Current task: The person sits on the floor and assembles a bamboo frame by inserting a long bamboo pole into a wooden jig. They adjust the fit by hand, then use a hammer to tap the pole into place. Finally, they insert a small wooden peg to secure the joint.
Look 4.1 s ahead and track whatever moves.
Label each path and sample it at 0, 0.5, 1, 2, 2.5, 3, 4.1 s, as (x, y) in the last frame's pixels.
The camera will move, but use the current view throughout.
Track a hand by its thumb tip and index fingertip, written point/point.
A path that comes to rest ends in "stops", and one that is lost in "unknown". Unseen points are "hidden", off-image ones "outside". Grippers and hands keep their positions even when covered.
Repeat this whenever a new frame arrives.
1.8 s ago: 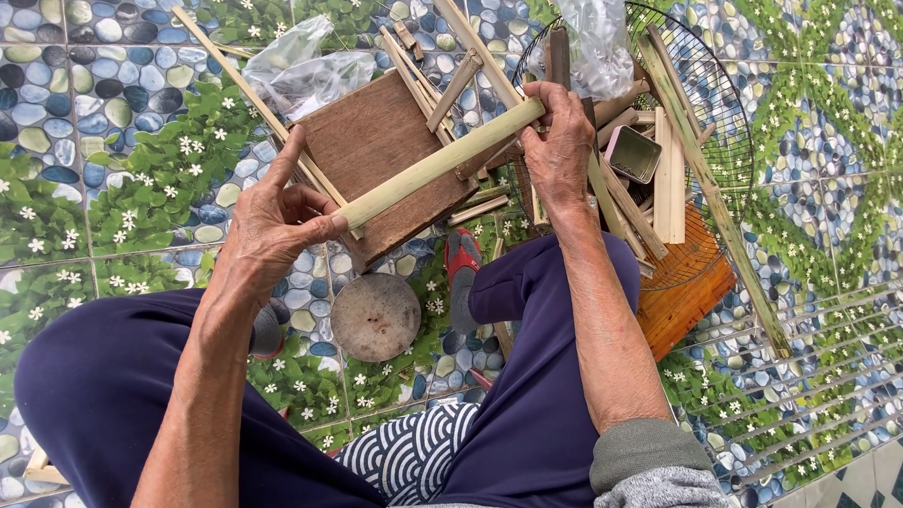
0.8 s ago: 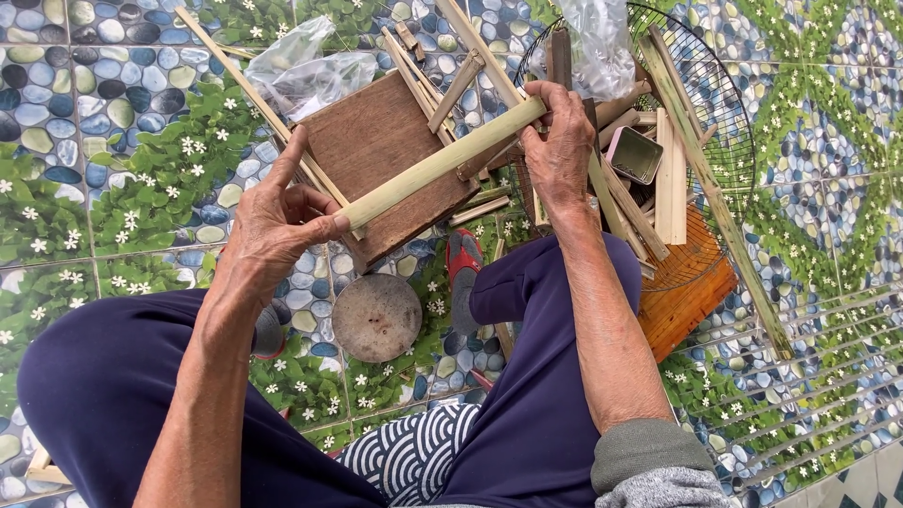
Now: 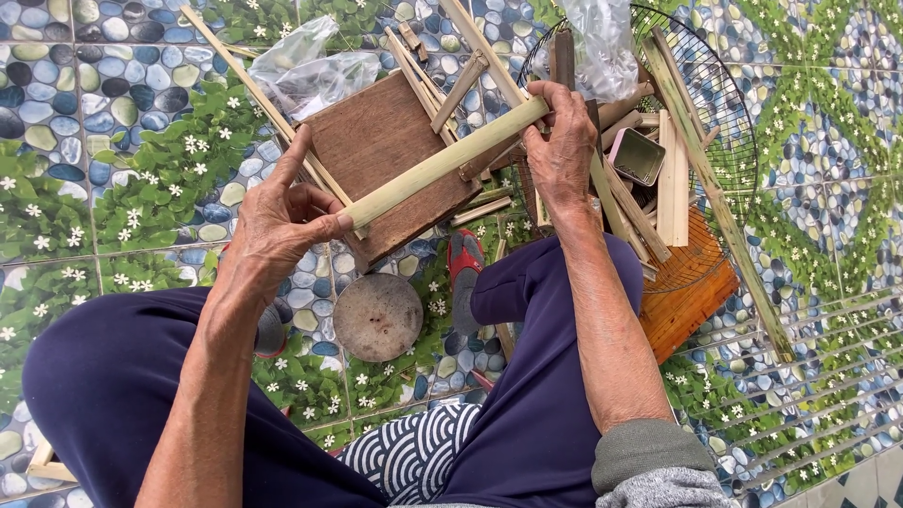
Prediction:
left hand: (349, 219)/(311, 128) (348, 218)/(312, 128) (350, 219)/(327, 139) (353, 222)/(352, 196) (350, 222)/(349, 198) (350, 221)/(348, 198) (345, 224)/(342, 202)

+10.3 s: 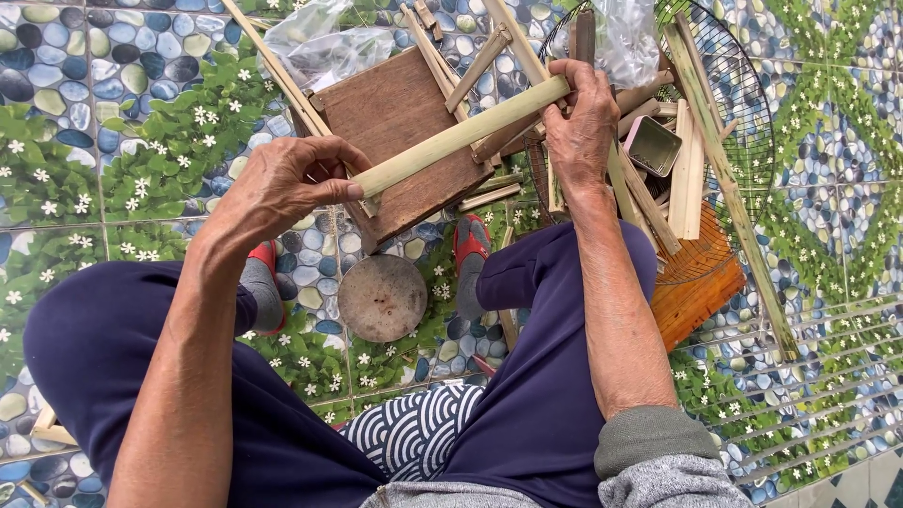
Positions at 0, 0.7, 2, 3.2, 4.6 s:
left hand: (364, 196)/(365, 175) (367, 197)/(366, 178) (365, 199)/(364, 180) (381, 206)/(375, 181) (369, 206)/(361, 183)
right hand: (545, 102)/(552, 68) (543, 100)/(551, 65) (544, 105)/(552, 68) (550, 116)/(553, 73) (540, 127)/(545, 85)

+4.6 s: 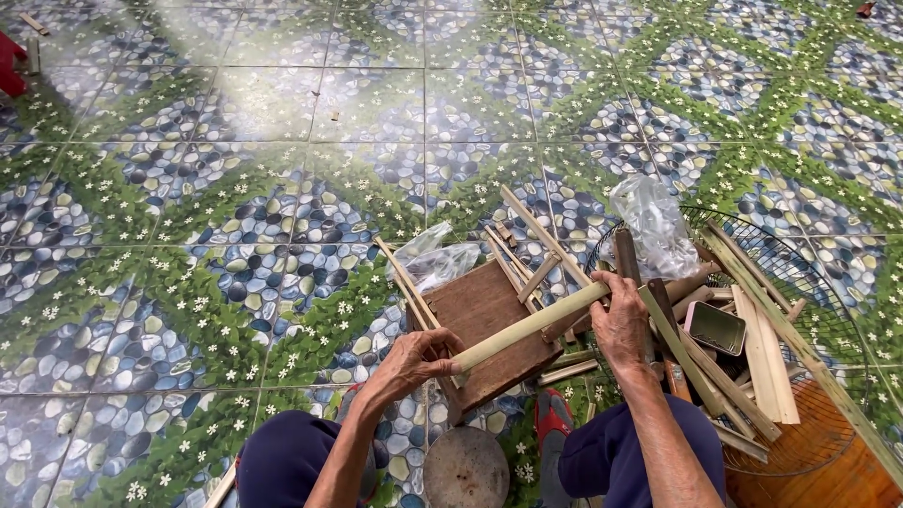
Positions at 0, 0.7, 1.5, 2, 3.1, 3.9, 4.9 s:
flat pale green bamboo strip: (529, 326) (527, 325) (527, 324) (527, 323) (526, 320) (524, 315) (517, 304)
pale bamboo frame with brown crossbar: (545, 279) (540, 276) (540, 275) (539, 274) (537, 272) (537, 267) (532, 261)
left hand: (466, 371)/(460, 355) (463, 366)/(458, 353) (463, 364)/(458, 350) (463, 364)/(457, 349) (461, 362)/(455, 348) (462, 357)/(457, 342) (453, 347)/(449, 334)
right hand: (598, 305)/(593, 276) (596, 304)/(590, 273) (595, 302)/(590, 271) (596, 300)/(590, 270) (595, 299)/(589, 269) (595, 291)/(589, 262) (584, 280)/(575, 252)

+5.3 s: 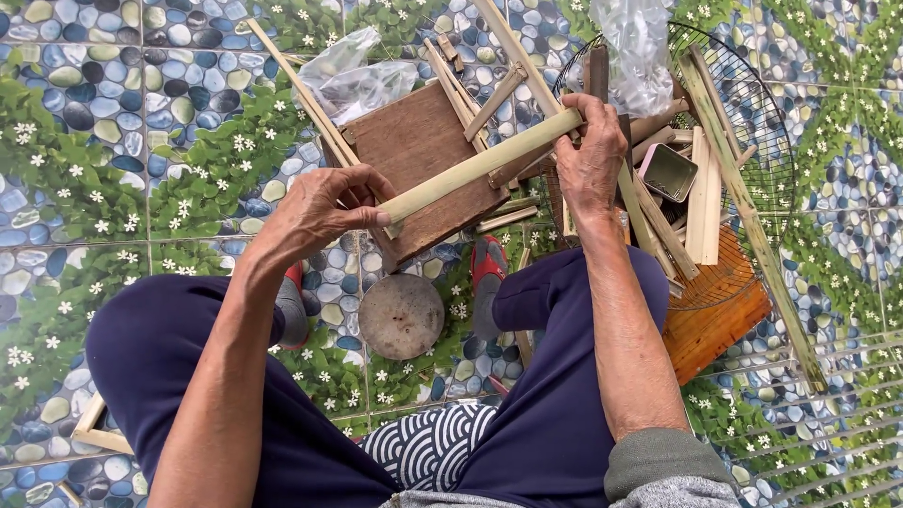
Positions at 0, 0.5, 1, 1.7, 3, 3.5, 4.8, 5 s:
flat pale green bamboo strip: (480, 167) (480, 168) (479, 168) (480, 166) (469, 171) (482, 174) (503, 170) (507, 139)
bamboo frame with green crossbar: (326, 134) (326, 134) (326, 134) (326, 134) (326, 134) (326, 134) (355, 130) (399, 136)
pale bamboo frame with brown crossbar: (501, 103) (503, 106) (510, 106) (503, 105) (525, 96) (589, 79) (578, 105) (578, 105)
left hand: (393, 220)/(390, 205) (391, 224)/(388, 206) (391, 224)/(390, 210) (392, 219)/(393, 196) (392, 220)/(390, 196) (393, 210)/(393, 191) (401, 197)/(401, 182) (392, 190)/(390, 171)
right hand: (560, 135)/(565, 101) (563, 135)/(569, 100) (562, 135)/(574, 101) (558, 131)/(568, 98) (579, 121)/(581, 114) (642, 133)/(648, 129) (388, 218)/(398, 214) (414, 201)/(425, 202)

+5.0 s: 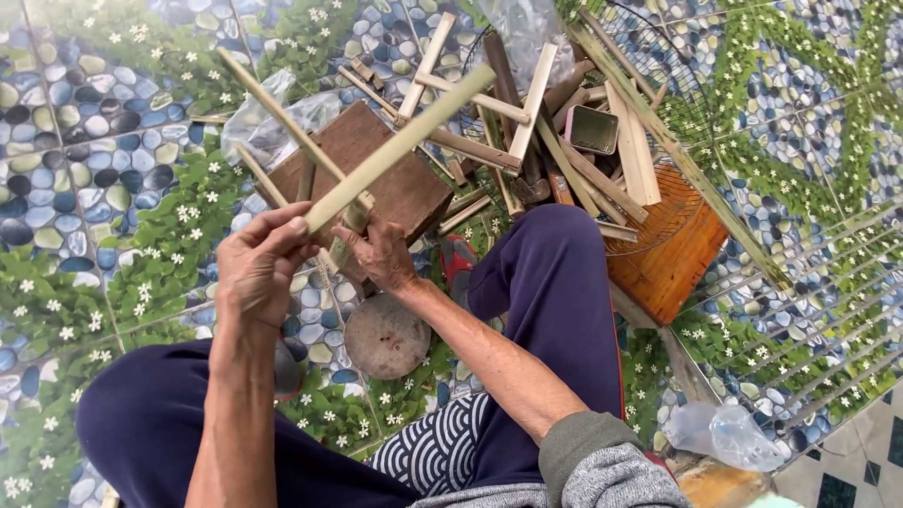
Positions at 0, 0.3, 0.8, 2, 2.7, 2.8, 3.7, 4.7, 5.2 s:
flat pale green bamboo strip: (399, 150) (360, 111) (353, 112) (347, 120) (337, 110) (337, 111) (349, 104) (343, 96) (309, 100)
bamboo frame with green crossbar: (301, 172) (396, 92) (539, 84) (640, 172) stops
pale bamboo frame with brown crossbar: (473, 99) (473, 99) (473, 99) (463, 106) (498, 140) (493, 123) (650, 150) stops
dark-handled hammer: (509, 102) (509, 102) (509, 102) (509, 102) (509, 102) (509, 102) (509, 102) (574, 109) (479, 73)
left hand: (304, 223)/(300, 206) (271, 207)/(273, 193) (274, 206)/(272, 194) (270, 209)/(266, 197) (262, 204)/(260, 191) (264, 205)/(261, 191) (277, 197)/(274, 185) (267, 193)/(265, 180) (251, 195)/(246, 180)
right hand: (336, 228)/(348, 226) (431, 138)/(429, 130) (577, 121)/(567, 123) (518, 153)/(512, 165) (553, 173)/(551, 173) (546, 164)/(544, 165) (574, 186)/(573, 174) (555, 132)/(563, 140) (464, 76)/(463, 70)

